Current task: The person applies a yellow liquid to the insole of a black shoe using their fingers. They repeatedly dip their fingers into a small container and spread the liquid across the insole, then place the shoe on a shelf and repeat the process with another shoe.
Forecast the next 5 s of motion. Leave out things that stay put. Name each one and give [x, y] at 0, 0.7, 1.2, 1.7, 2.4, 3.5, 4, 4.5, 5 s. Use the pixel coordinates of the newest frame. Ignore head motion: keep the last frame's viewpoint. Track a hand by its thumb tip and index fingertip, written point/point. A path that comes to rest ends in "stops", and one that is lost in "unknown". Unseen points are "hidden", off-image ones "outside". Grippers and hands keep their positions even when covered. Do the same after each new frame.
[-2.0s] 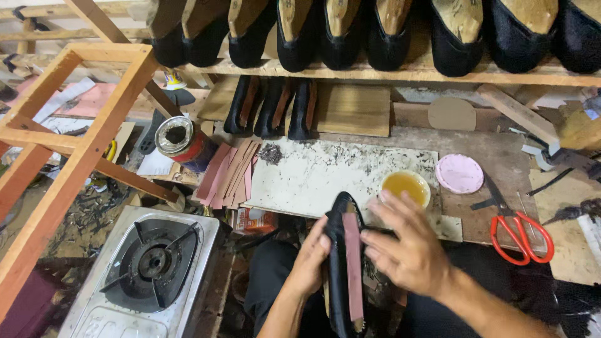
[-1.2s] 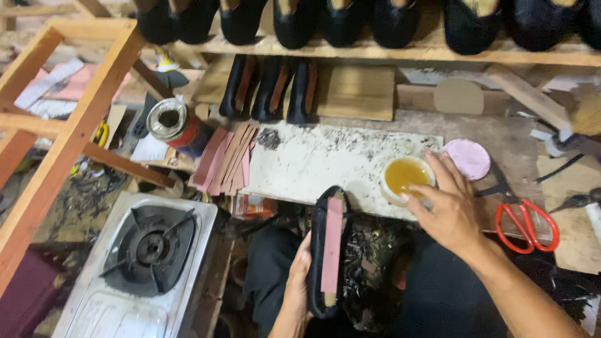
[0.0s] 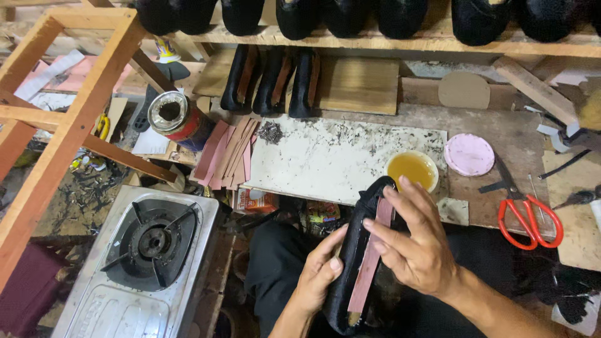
black shoe on a wooden last with a pink sole strip: [362, 255] [343, 245] [358, 229] [357, 227] [346, 226] [355, 229] [349, 224] [355, 228] [321, 209]
left hand: [338, 262]/[349, 228] [318, 241]/[331, 218] [334, 227]/[345, 202] [334, 223]/[345, 201] [321, 215]/[341, 197] [331, 217]/[353, 202] [328, 225]/[334, 198] [332, 231]/[339, 204] [298, 232]/[306, 196]
right hand: [377, 238]/[367, 222] [410, 200]/[420, 181] [363, 294]/[350, 266] [357, 295]/[342, 275] [412, 193]/[423, 200] [353, 300]/[335, 281] [357, 304]/[341, 282] [358, 288]/[346, 264] [356, 292]/[377, 219]

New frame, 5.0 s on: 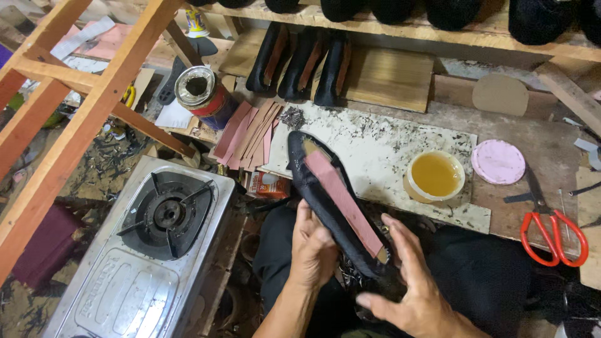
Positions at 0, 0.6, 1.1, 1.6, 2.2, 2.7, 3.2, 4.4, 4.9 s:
black shoe on a wooden last with a pink sole strip: [340, 205] [336, 246] [351, 250] [366, 254] [370, 259] [369, 257] [370, 259] [347, 246] [368, 250]
left hand: [315, 225]/[325, 189] [301, 229]/[346, 218] [331, 235]/[351, 210] [346, 244]/[365, 212] [346, 254]/[370, 219] [343, 259]/[365, 220] [346, 265]/[367, 223] [322, 239]/[337, 210] [346, 250]/[357, 214]
right hand: [366, 293]/[398, 222] [414, 212]/[429, 182] [413, 233]/[410, 222] [391, 259]/[382, 234] [410, 232]/[406, 213] [423, 230]/[423, 208] [410, 232]/[409, 213] [426, 207]/[440, 189] [389, 262]/[381, 236]

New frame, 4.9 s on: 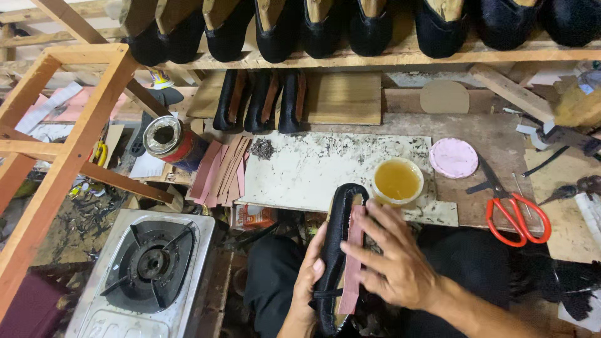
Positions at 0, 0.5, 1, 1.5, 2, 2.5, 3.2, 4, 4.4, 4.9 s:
black shoe on a wooden last with a pink sole strip: [342, 258] [341, 251] [330, 257] [339, 248] [339, 242] [332, 243] [337, 240] [336, 240] [332, 240] [340, 237]
left hand: [319, 261]/[329, 225] [319, 260]/[324, 220] [306, 259]/[313, 224] [317, 257]/[320, 218] [320, 250]/[321, 214] [313, 247]/[315, 216] [314, 246]/[322, 209] [310, 236]/[323, 209] [304, 234]/[323, 211] [313, 229]/[334, 207]
right hand: [359, 265]/[349, 242] [351, 269]/[342, 251] [382, 207]/[392, 184] [364, 274]/[357, 257] [348, 282]/[338, 260] [353, 270]/[350, 256] [365, 261]/[359, 253] [350, 302]/[337, 283] [390, 197]/[398, 178] [361, 282]/[349, 266]

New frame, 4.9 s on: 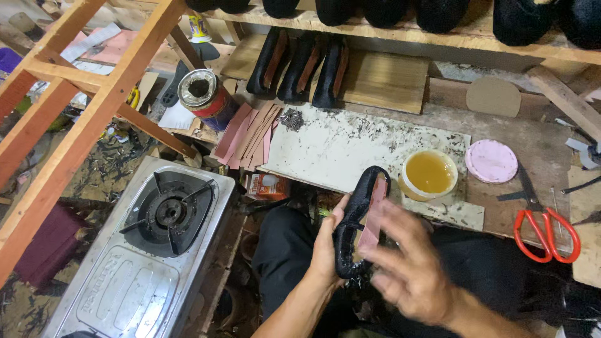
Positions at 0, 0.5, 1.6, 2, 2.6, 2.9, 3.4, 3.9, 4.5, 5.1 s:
black shoe on a wooden last with a pink sole strip: [362, 223] [363, 229] [361, 228] [359, 225] [354, 226] [338, 252] [336, 222] [315, 237] [362, 248] [353, 243]
left hand: [337, 210]/[360, 192] [337, 215]/[361, 199] [334, 213]/[359, 200] [339, 224]/[344, 191] [321, 227]/[344, 195] [292, 209]/[348, 214] [310, 228]/[322, 213] [288, 228]/[310, 200] [341, 240]/[364, 204] [338, 213]/[362, 206]
right hand: [380, 269]/[370, 252] [357, 281]/[344, 261] [362, 297]/[350, 275] [357, 282]/[348, 262] [383, 257]/[381, 220] [405, 258]/[395, 204] [369, 273]/[390, 204] [420, 195]/[434, 177] [388, 231]/[376, 202] [363, 252]/[352, 234]

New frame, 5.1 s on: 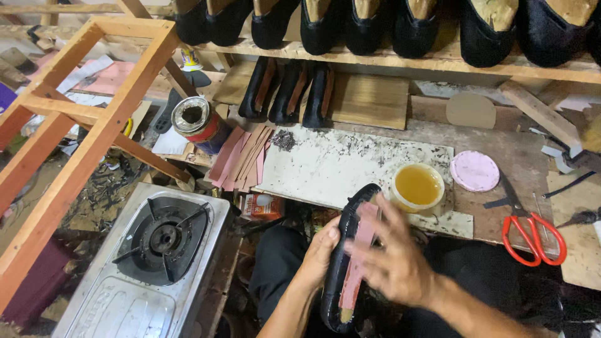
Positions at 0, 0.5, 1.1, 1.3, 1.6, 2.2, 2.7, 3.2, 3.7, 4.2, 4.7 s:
black shoe on a wooden last with a pink sole strip: [350, 257] [333, 240] [352, 255] [355, 251] [357, 257] [347, 255] [353, 256] [360, 237] [344, 228] [326, 201] [343, 114]
left hand: [334, 228]/[356, 220] [309, 231]/[333, 231] [321, 251]/[347, 235] [325, 248]/[352, 231] [326, 255]/[353, 234] [317, 252]/[342, 237] [322, 252]/[347, 237] [331, 233]/[354, 216] [321, 226]/[332, 206] [319, 223]/[302, 195] [290, 235]/[285, 218]
right hand: [360, 266]/[349, 248] [403, 211]/[417, 185] [402, 230]/[380, 217] [366, 272]/[353, 251] [387, 244]/[380, 220] [408, 213]/[416, 193] [421, 224]/[406, 223] [369, 283]/[357, 259] [364, 290]/[358, 259] [347, 257]/[369, 213] [344, 139]/[374, 124]

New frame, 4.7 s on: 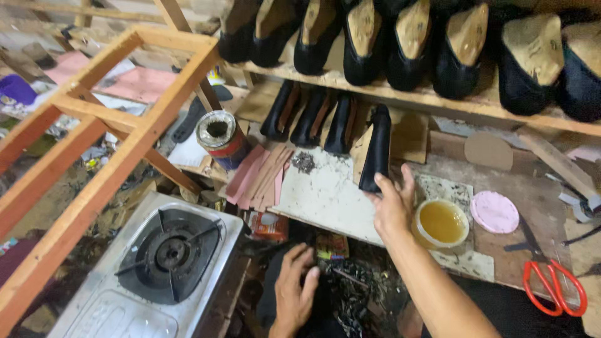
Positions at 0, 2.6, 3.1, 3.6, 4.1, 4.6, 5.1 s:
black shoe on a wooden last with a pink sole strip: [375, 148] [379, 135] stops
black shoe on a wooden last with a pink sole strip: [238, 31] [238, 31] [242, 20] [245, 109] [342, 291] [348, 301] [382, 306]
left hand: [314, 267]/[309, 248] [279, 11]/outside outside/[242, 6] [256, 137]/[264, 129] [345, 283]/[352, 266] [349, 286]/[354, 259] [398, 308]/[391, 263]

